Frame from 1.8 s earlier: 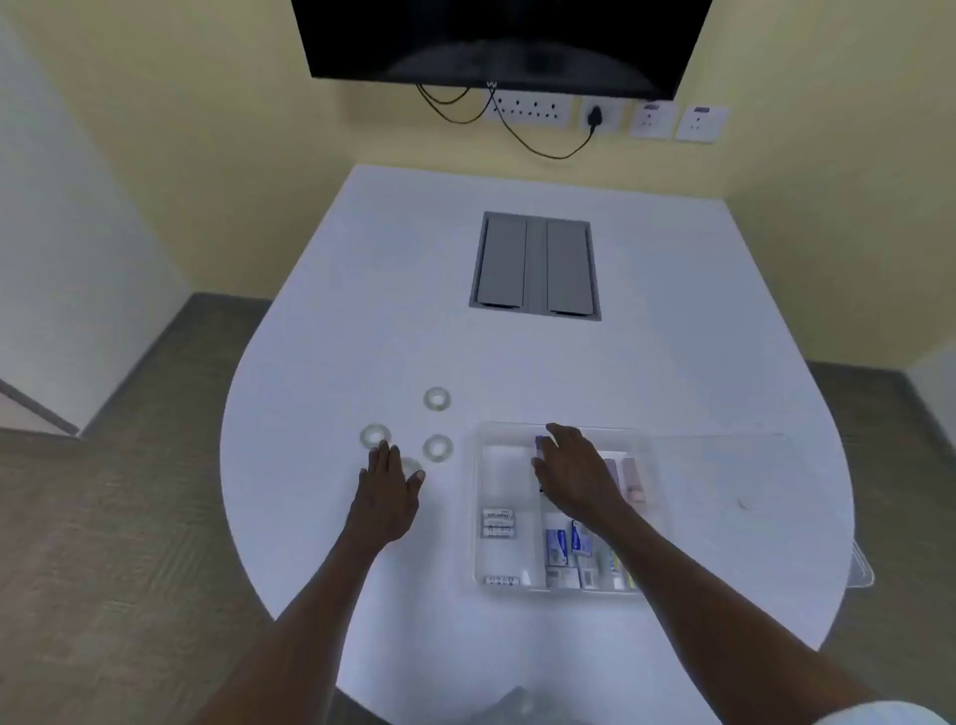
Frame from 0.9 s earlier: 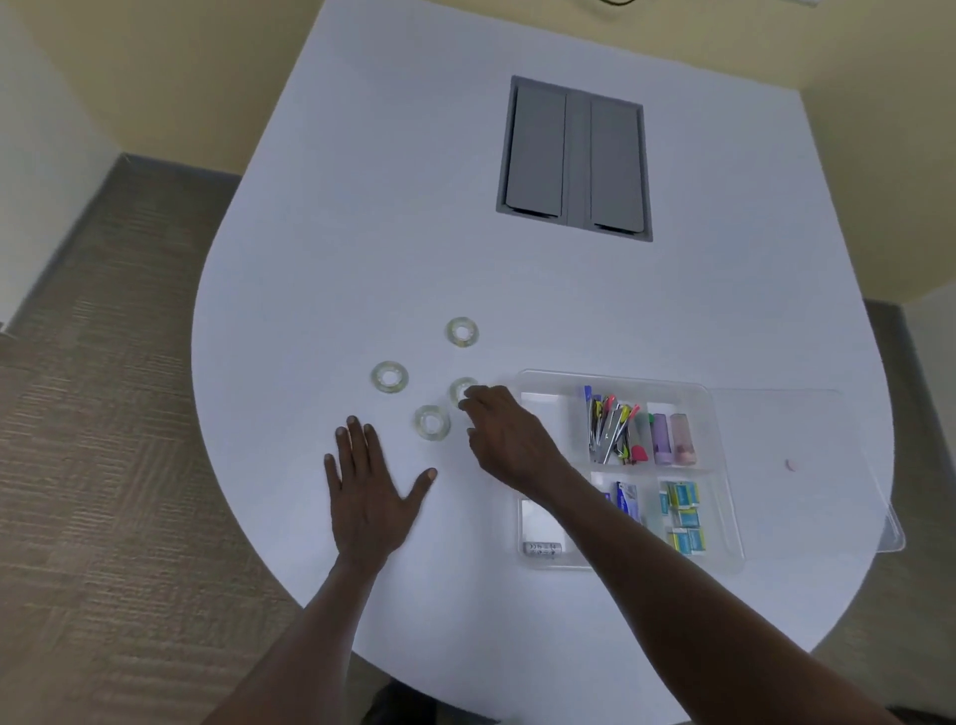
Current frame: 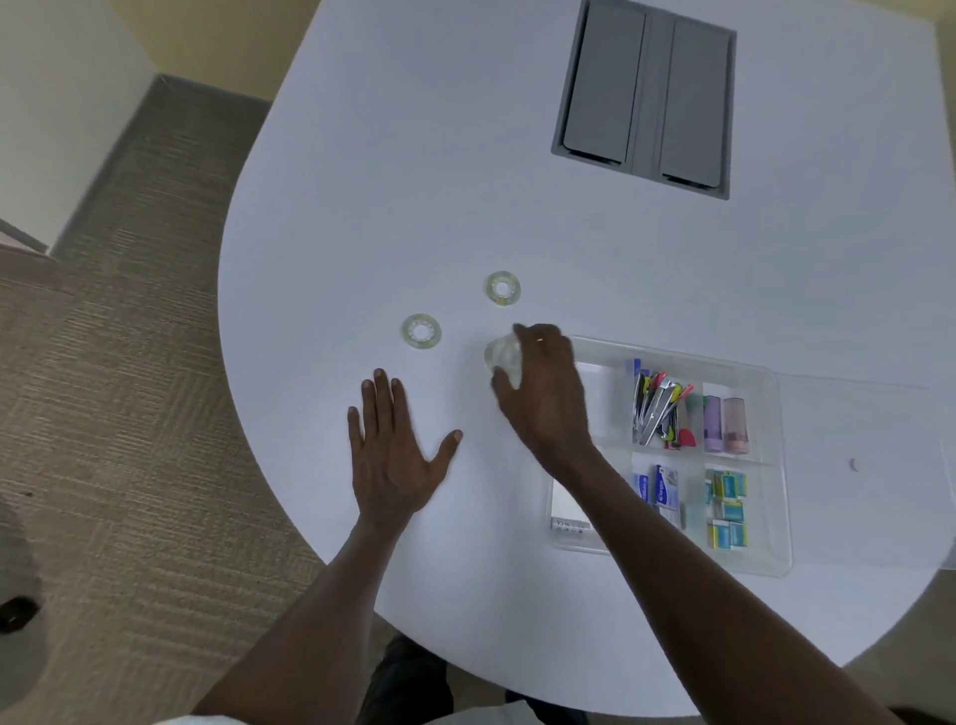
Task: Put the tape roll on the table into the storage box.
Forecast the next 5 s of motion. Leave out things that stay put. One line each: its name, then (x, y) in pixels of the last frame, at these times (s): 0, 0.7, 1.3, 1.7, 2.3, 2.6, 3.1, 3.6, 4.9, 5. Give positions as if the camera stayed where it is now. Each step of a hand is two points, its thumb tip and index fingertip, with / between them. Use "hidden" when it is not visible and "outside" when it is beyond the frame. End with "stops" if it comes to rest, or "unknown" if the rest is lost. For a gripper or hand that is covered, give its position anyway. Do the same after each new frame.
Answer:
clear tape roll: (509, 356) (576, 375) stops
clear tape roll: (497, 354) (497, 354) (497, 354) (492, 363) (584, 402) (575, 408) (574, 409) (574, 408) (571, 417) (571, 417)
clear tape roll: (421, 330) (421, 330) (421, 330) (421, 330) (421, 330) (421, 330) (421, 330) (421, 330) (425, 347) (424, 355)
right hand: (504, 372)/(520, 329) (576, 402)/(587, 382) (516, 378)/(497, 347) (500, 380)/(489, 349) (572, 419)/(596, 397) (561, 428)/(587, 410) (563, 417)/(592, 405) (564, 421)/(597, 401) (433, 360)/(418, 345) (439, 367)/(422, 347)

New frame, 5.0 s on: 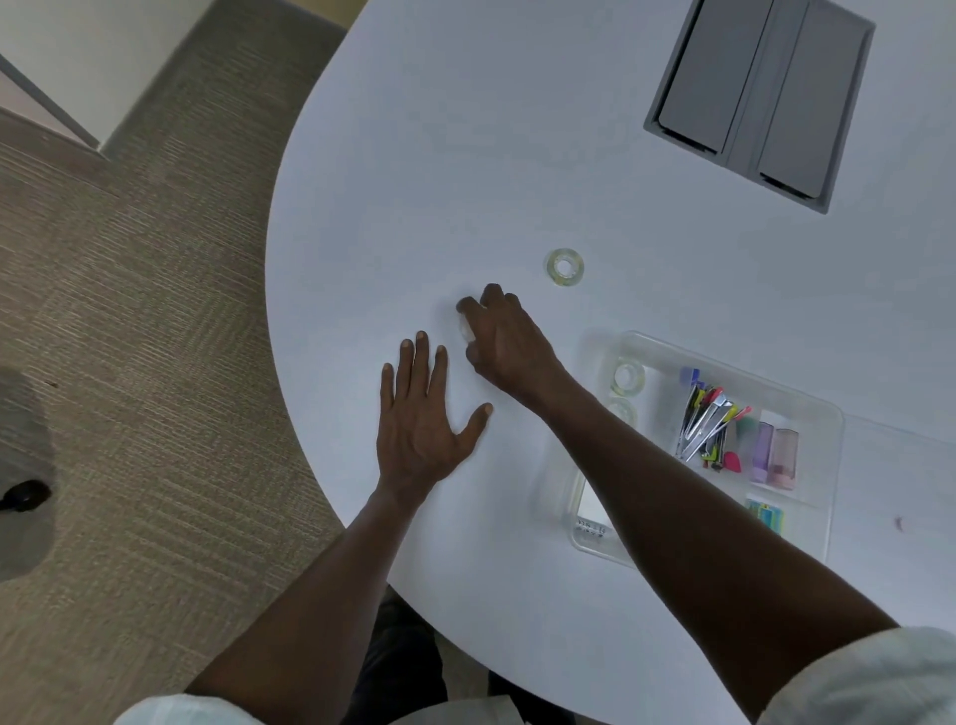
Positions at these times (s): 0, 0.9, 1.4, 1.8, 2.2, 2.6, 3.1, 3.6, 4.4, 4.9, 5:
clear tape roll: (471, 323) (649, 382) (630, 375) stops
clear tape roll: (565, 266) (565, 266) (565, 266) (565, 266) (565, 266) (565, 266) (564, 266) (549, 290) (670, 372) (619, 410) (619, 411)
right hand: (486, 339)/(472, 314) (637, 394)/(669, 365) (623, 385)/(650, 363) (616, 386)/(645, 363) (617, 388)/(647, 364) (643, 371)/(666, 347) (580, 306)/(572, 261) (566, 301)/(555, 289) (650, 382)/(684, 353) (609, 418)/(641, 413) (609, 419)/(639, 411)

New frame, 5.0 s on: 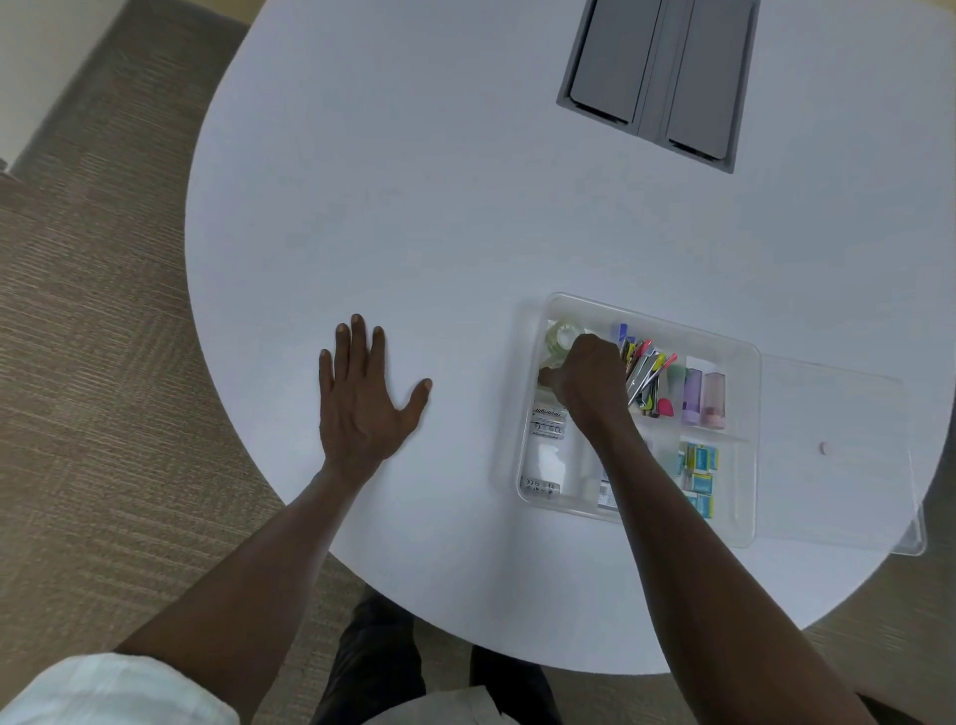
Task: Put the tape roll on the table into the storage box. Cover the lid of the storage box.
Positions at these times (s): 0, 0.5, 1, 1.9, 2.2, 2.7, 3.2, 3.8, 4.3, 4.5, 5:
clear plastic box lid: (834, 451) (834, 451) (834, 451) (834, 451) (834, 451) (834, 451) (834, 451) (840, 458) (886, 437) (914, 375) (926, 207)
left hand: (422, 379)/(370, 331) (422, 380)/(370, 331) (421, 380)/(369, 331) (462, 345)/(408, 302) (549, 359)/(500, 307) (704, 431)/(660, 364) (778, 457)/(728, 382) (796, 463)/(747, 387) (801, 440)/(761, 370) (804, 419)/(755, 350) (725, 277)/(677, 253)
right hand: (546, 379)/(574, 367) (544, 376)/(597, 329) (553, 380)/(593, 337) (596, 389)/(612, 361) (674, 411)/(679, 387) (803, 472)/(806, 457) (750, 489)/(760, 491) (765, 495)/(768, 498) (878, 510)/(888, 495) (948, 486)/outside outside

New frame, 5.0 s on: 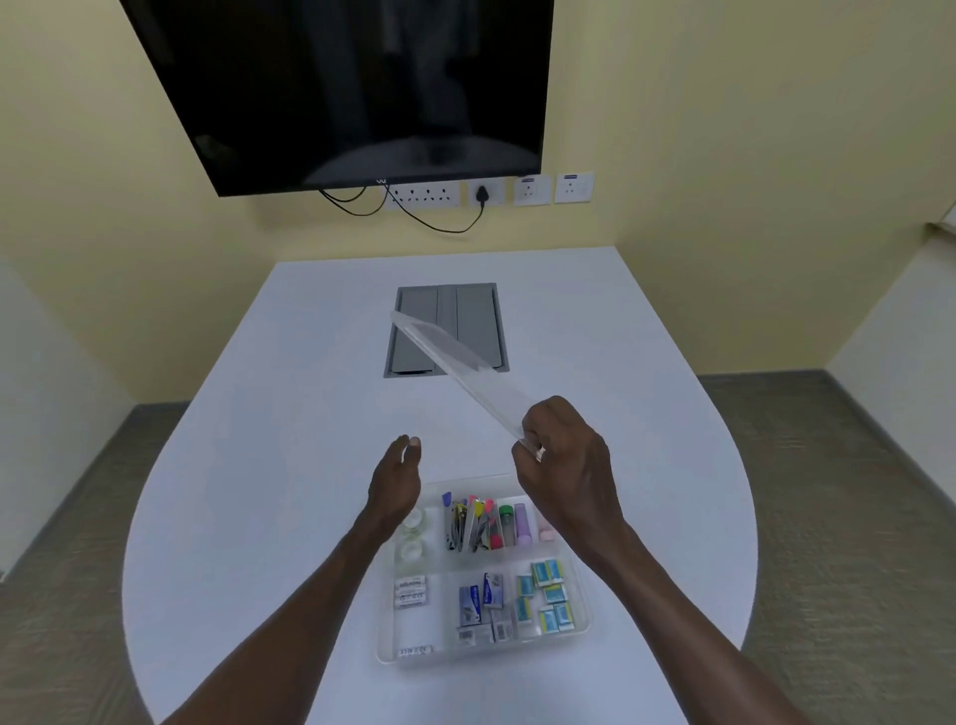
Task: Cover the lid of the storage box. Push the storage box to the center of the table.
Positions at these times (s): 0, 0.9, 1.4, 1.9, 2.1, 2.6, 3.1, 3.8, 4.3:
clear plastic box lid: (471, 377) (460, 476) (473, 559) (474, 559) (474, 559) (473, 555) (474, 555) (471, 550) (470, 546)
left hand: (416, 441)/(408, 437) (360, 530)/(367, 528) (368, 587)/(377, 571) (371, 591)/(373, 574) (370, 592)/(372, 570) (463, 642)/(398, 583) (464, 642)/(394, 591) (459, 575)/(384, 535) (457, 544)/(393, 503)
right hand: (542, 446)/(542, 446) (544, 487)/(567, 501) (579, 583)/(584, 593) (579, 580)/(580, 593) (574, 576)/(580, 577) (509, 633)/(540, 576) (508, 640)/(539, 582) (500, 565)/(549, 523) (495, 540)/(532, 496)

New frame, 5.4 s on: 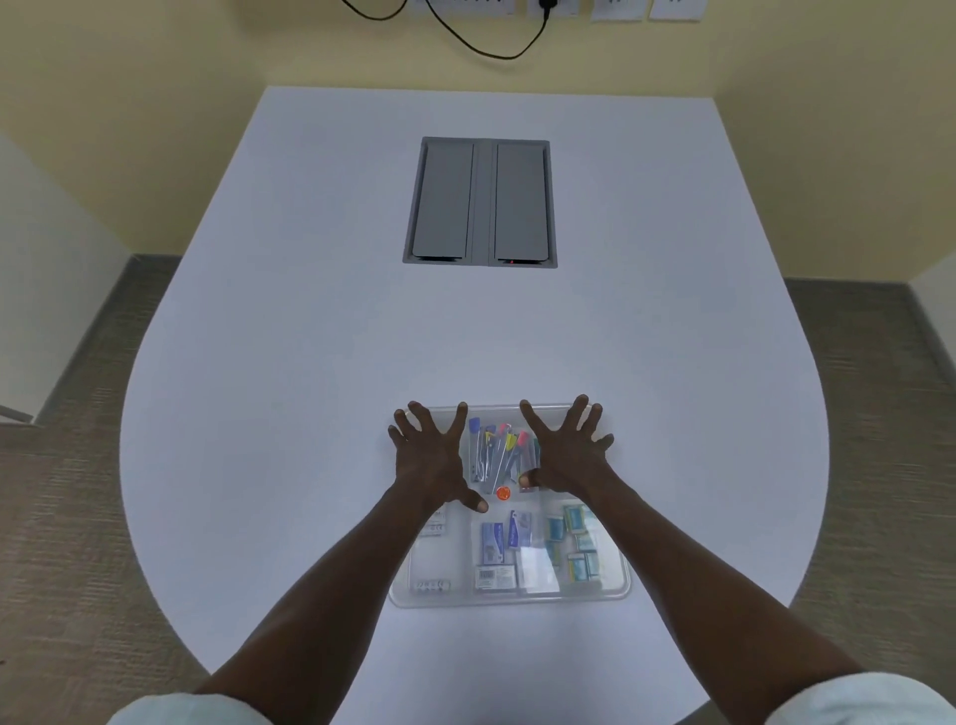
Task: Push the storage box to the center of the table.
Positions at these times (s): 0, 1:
clear plastic box lid: (505, 499) (511, 520)
left hand: (488, 507)/(458, 400) (482, 434)/(444, 367)
right hand: (517, 479)/(530, 398) (542, 415)/(583, 363)

